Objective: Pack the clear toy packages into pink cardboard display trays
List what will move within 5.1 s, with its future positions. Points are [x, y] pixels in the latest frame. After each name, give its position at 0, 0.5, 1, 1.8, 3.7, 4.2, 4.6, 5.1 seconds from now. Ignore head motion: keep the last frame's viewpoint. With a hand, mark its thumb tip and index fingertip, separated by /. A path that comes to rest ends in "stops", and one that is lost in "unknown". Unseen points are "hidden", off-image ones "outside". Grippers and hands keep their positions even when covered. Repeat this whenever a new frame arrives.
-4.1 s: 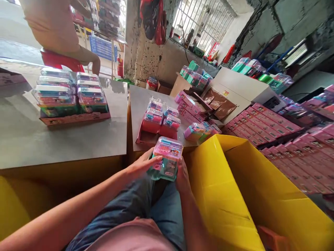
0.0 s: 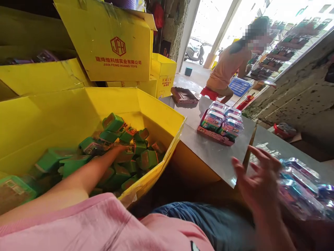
green toy package with clear lid: hidden [172, 106] outside outside outside outside outside outside
right hand: [232, 159]/[247, 146] [169, 107]/[183, 95] outside outside unknown

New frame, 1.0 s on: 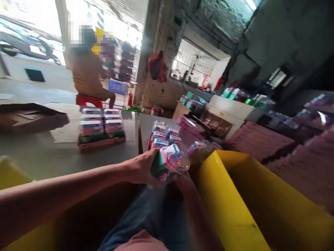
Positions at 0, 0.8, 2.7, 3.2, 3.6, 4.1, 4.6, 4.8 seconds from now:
green toy package with clear lid: [170, 162] [184, 176] [185, 145] [182, 148] [178, 151] stops
left hand: [161, 185]/[164, 151] [182, 189]/[180, 169] [185, 146]/[188, 136] [172, 145]/[172, 145] [170, 146]/[171, 145] [167, 154]/[168, 143] [164, 153]/[166, 143] [164, 154]/[167, 144]
right hand: [171, 174]/[168, 163] [182, 189]/[189, 169] unknown

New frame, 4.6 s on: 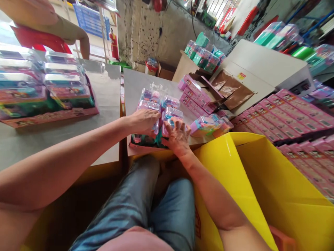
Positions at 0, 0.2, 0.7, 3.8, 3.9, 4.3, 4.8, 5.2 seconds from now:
green toy package with clear lid: [171, 132] [173, 130] [131, 81] stops
pink cardboard display tray: hidden hidden hidden [155, 120] [152, 133] [155, 135] [152, 134] [154, 130]
left hand: [155, 136]/[158, 120] [154, 136]/[159, 121] [162, 111]/[158, 101] [140, 116]/[136, 124] [135, 122]/[131, 125] [137, 126]/[133, 126] [172, 165]/[172, 155] [153, 155]/[150, 161]
right hand: [163, 137]/[165, 122] [163, 138]/[165, 120] [163, 112]/[170, 106] [134, 141]/[141, 132] [150, 140]/[154, 132] [183, 128]/[188, 124] [176, 139]/[175, 138] [163, 144]/[167, 143]

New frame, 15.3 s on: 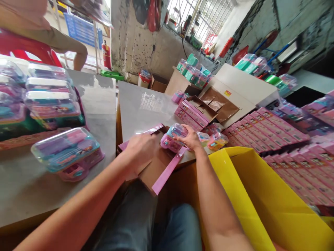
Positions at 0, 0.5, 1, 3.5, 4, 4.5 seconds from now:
pink cardboard display tray: [152, 159] [155, 165] [155, 167] [161, 164] [152, 163] [158, 165]
purple toy package with clear lid: [175, 138] [168, 132] [163, 131] [171, 136] stops
purple toy package with clear lid: [69, 154] [69, 154] [69, 154] [189, 149] [187, 146] [185, 143]
left hand: [159, 146]/[154, 145] [155, 135]/[153, 134] [154, 138]/[151, 135] [184, 123]/[185, 127] [186, 173]/[179, 161] [174, 140]/[177, 122]
right hand: [172, 138]/[180, 125] [168, 135]/[176, 125] [158, 139]/[170, 130] [193, 160]/[196, 142] unknown

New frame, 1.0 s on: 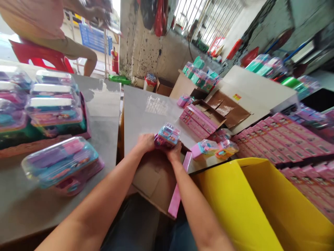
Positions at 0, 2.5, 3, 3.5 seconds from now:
purple toy package with clear lid: [167, 138] [175, 147] stops
purple toy package with clear lid: [64, 166] [195, 160] [193, 155] [190, 151]
left hand: [156, 145]/[154, 142] [190, 133]/[190, 136] [191, 187]/[183, 171] [178, 149]/[182, 129]
right hand: [161, 146]/[174, 137] [200, 175]/[203, 153] unknown

